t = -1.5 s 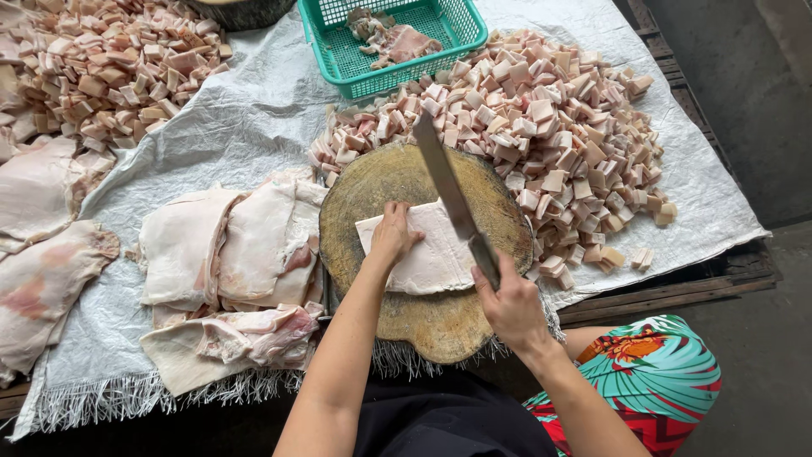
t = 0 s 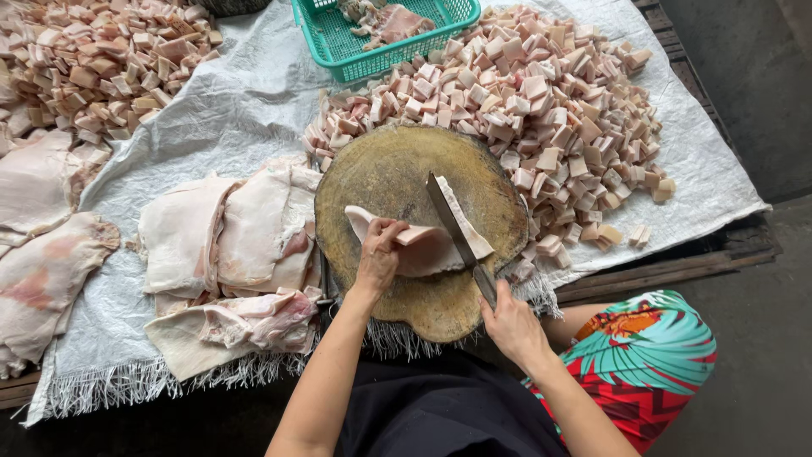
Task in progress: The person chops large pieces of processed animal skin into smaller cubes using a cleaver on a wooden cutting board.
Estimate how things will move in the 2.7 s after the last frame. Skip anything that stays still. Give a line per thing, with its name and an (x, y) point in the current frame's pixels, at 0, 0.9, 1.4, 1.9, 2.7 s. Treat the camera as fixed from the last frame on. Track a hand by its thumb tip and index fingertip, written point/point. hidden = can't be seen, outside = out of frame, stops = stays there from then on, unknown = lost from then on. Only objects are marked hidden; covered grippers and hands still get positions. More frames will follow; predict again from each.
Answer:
long steel cleaver: (459, 239) (430, 218) (418, 211) (397, 167) (433, 236)
rectangular slab of pale animal skin: (412, 246) (399, 236) (402, 238) (403, 242) (389, 250)
left hand: (396, 239)/(409, 227) (394, 209)/(383, 192) (395, 218)/(385, 198) (388, 225)/(394, 208) (369, 253)/(374, 241)
right hand: (480, 295)/(496, 285) (453, 271)/(464, 273) (438, 261)/(453, 254) (416, 218)/(427, 219) (456, 293)/(473, 285)

